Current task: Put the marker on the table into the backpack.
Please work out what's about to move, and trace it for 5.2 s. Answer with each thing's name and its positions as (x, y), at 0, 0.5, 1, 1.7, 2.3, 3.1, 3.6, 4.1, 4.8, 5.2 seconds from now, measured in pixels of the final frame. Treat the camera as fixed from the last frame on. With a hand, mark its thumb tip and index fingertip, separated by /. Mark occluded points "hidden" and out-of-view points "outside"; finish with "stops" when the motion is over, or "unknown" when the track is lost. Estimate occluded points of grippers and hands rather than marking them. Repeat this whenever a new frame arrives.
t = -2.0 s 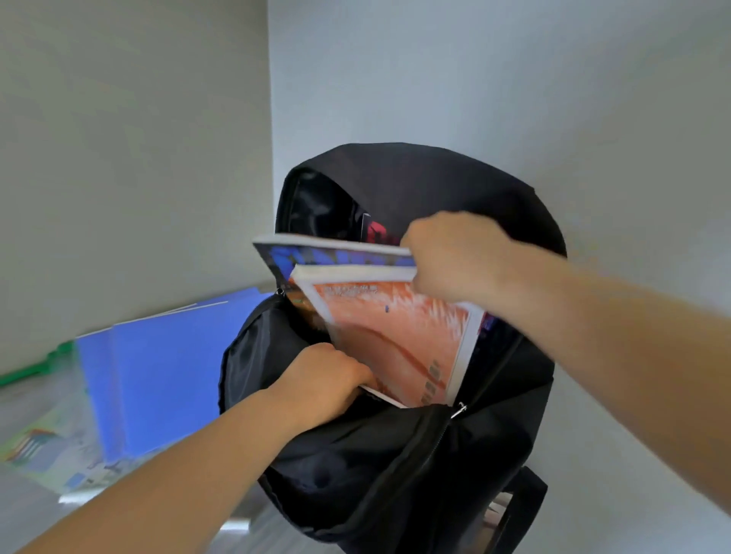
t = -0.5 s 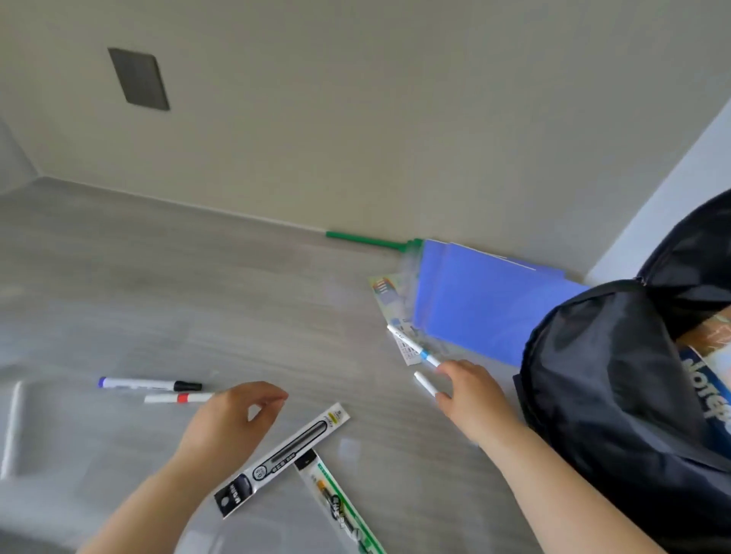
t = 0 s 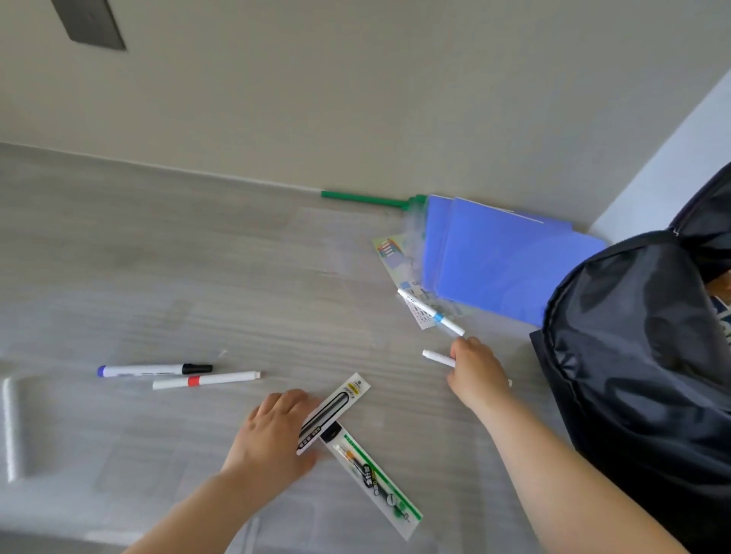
white marker with light blue band: (431, 312) (415, 306) (359, 417) (188, 413) (174, 374) (114, 350) (115, 348) (157, 290) hidden hidden
plain white marker: (451, 363) (443, 329) (384, 423) (243, 427) hidden hidden hidden hidden hidden hidden
white marker with red band: (207, 379) (207, 379) (207, 379) (207, 379) (209, 382) (169, 358) (161, 357) (188, 358) (481, 428) outside
blue-ended marker with black cap: (155, 370) (155, 370) (155, 370) (155, 370) (144, 368) hidden hidden (172, 325) (471, 342) hidden
plain white marker: (11, 428) (11, 428) (11, 428) (11, 428) (35, 403) hidden hidden (42, 316) (451, 309) outside
black-and-white pen refill packet: (320, 420) (304, 427) (207, 447) outside (3, 425) outside outside (10, 327) (458, 355) hidden
green pen refill packet: (371, 480) (371, 480) (371, 480) (252, 399) (226, 363) (170, 338) (170, 338) (202, 330) (475, 370) outside
white refill packet with barcode: hidden outside outside outside outside outside outside (95, 321) (446, 313) outside
left hand: (324, 434)/(327, 380) (284, 436)/(298, 409) (195, 448)/(210, 430) (0, 440)/outside (10, 435)/(6, 427) outside outside (77, 290)/(73, 303) (485, 301)/(499, 313) (669, 330)/(695, 330)
right hand: (459, 362)/(454, 353) (437, 324)/(436, 313) (370, 420)/(384, 438) (240, 425)/(239, 429) (216, 375)/(213, 373) (172, 347)/(154, 343) (168, 353)/(161, 347) (152, 335)/(144, 334) (422, 368)/(429, 358) outside

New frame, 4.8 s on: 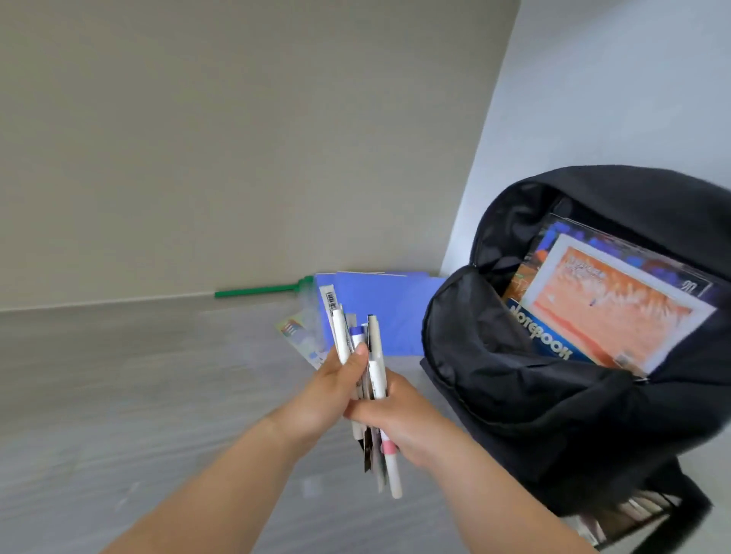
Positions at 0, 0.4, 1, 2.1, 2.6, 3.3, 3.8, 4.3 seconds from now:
black Nike backpack: (583, 348) (583, 348) (581, 339) (579, 331) (571, 329) (565, 319) (565, 323) (568, 316)
orange-covered magazine: (611, 306) (611, 306) (611, 306) (611, 306) (595, 318) (585, 317) (567, 314) (551, 316)
white marker with red band: (386, 432) (567, 342) hidden hidden hidden hidden hidden hidden
plain white marker: (345, 354) (564, 278) hidden hidden hidden hidden hidden hidden
green pen refill packet: (375, 394) (585, 294) (548, 308) hidden hidden hidden hidden hidden
white refill packet with barcode: (345, 360) (564, 273) (532, 292) hidden hidden hidden hidden hidden
left hand: (364, 340)/(379, 346) (479, 324)/(492, 321) (479, 349)/(504, 354) (503, 363)/(509, 360) (538, 272)/(546, 235) (620, 161)/(621, 166) (592, 179)/(602, 173) (587, 177)/(599, 172)
right hand: (334, 405)/(335, 393) (534, 309)/(544, 310) (540, 325)/(535, 307) (550, 327)/(547, 316) (656, 297)/(676, 276) (628, 290)/(639, 273) (595, 339)/(600, 328) (567, 293)/(566, 283)

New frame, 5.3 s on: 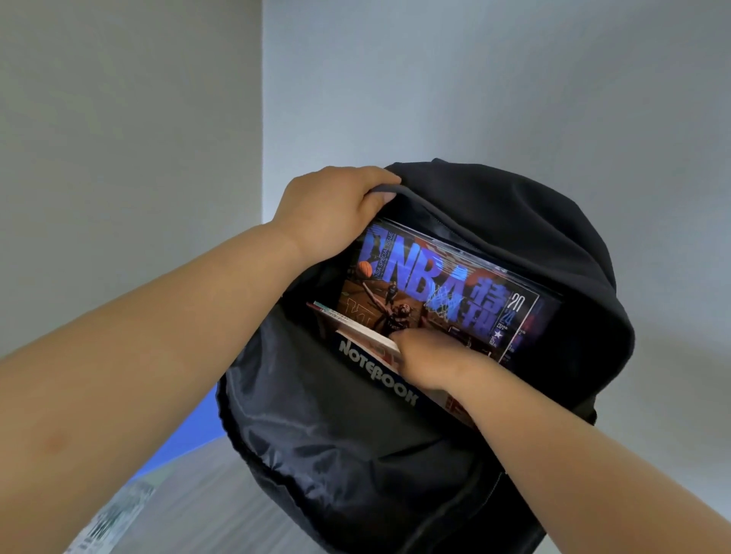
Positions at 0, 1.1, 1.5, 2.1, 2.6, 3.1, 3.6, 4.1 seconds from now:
black Nike backpack: (417, 366) (419, 397) (412, 370) (410, 363) (425, 360) (444, 359) (448, 363) (443, 372)
orange-covered magazine: (371, 340) (412, 358) stops
NBA magazine: (434, 295) (433, 302) (424, 296) (409, 299) (408, 304) (407, 320) (419, 322) (386, 302)
left hand: (388, 184)/(398, 167) (404, 198)/(440, 171) (364, 173)/(405, 145) (353, 202)/(375, 176) (306, 302)/(300, 261) (280, 289)/(294, 238) (298, 285)/(313, 231) (304, 286)/(308, 232)
right hand: (400, 364)/(386, 356) (447, 339)/(452, 326) (448, 272)/(446, 259) (412, 292)/(419, 271) (436, 309)/(429, 272) (427, 346)/(413, 319) (412, 323)/(405, 288) (352, 334)/(362, 277)

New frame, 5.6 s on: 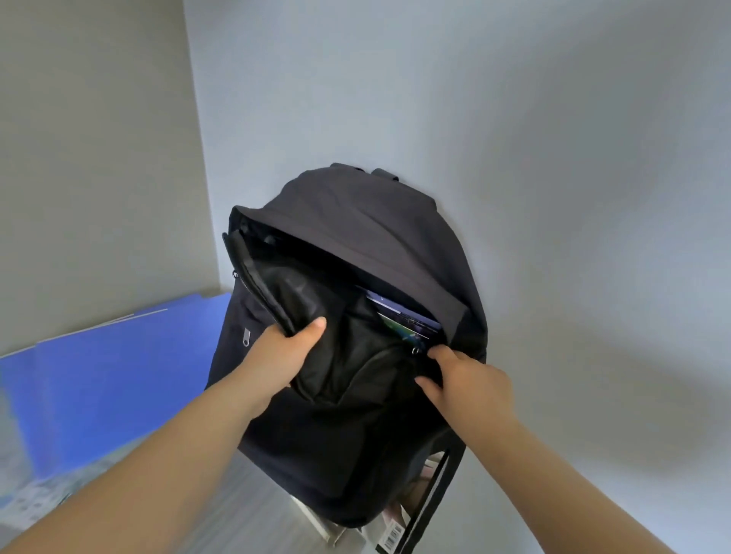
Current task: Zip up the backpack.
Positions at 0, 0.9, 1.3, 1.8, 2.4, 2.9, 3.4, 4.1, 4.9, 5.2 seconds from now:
black Nike backpack: (348, 348) (348, 342) (360, 351) (367, 360) (356, 348) (337, 334) (322, 314) (338, 298) (327, 303) (325, 298)
left hand: (323, 314)/(315, 311) (432, 363)/(414, 357) (414, 326)/(403, 340) (391, 264)/(383, 278) (293, 186)/(298, 198) (228, 257)/(217, 221) (213, 272)/(220, 261) (226, 264)/(228, 276) (241, 286)/(247, 287) (258, 230)/(252, 209)
right hand: (411, 359)/(422, 332) (429, 412)/(433, 386) (413, 379)/(424, 374) (400, 298)/(417, 313) (396, 260)/(412, 267) (319, 190)/(322, 178) (280, 192)/(273, 195) (263, 225)/(252, 224) (246, 187)/(256, 192) (247, 172)/(253, 174)

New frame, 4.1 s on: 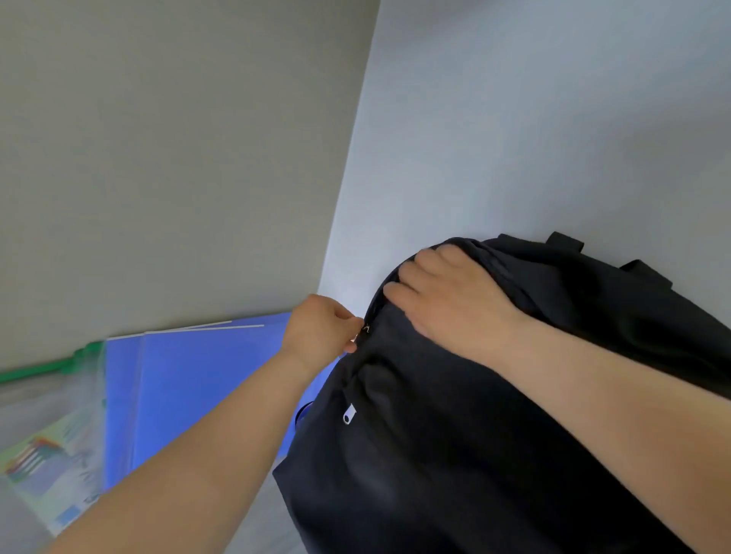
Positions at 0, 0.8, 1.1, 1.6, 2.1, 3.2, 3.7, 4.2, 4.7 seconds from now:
black Nike backpack: (491, 417) (468, 411) (478, 416) (497, 438) (528, 463) (560, 497) (557, 483) (568, 473) (569, 475)
left hand: (353, 319)/(355, 338) (358, 345)/(363, 346) (406, 295)/(403, 266) (391, 263)/(387, 265) (487, 229)/(495, 225) (603, 283)/(612, 331) (518, 315)/(529, 360) (573, 305)/(565, 333) (524, 301)/(558, 345)
right hand: (417, 294)/(401, 286) (411, 245)/(414, 249) (423, 232)/(424, 231) (549, 211)/(542, 218) (588, 238)/(604, 255) (647, 306)/(607, 279) (640, 307)/(604, 284) (627, 311)/(593, 288) (631, 309)/(595, 283)

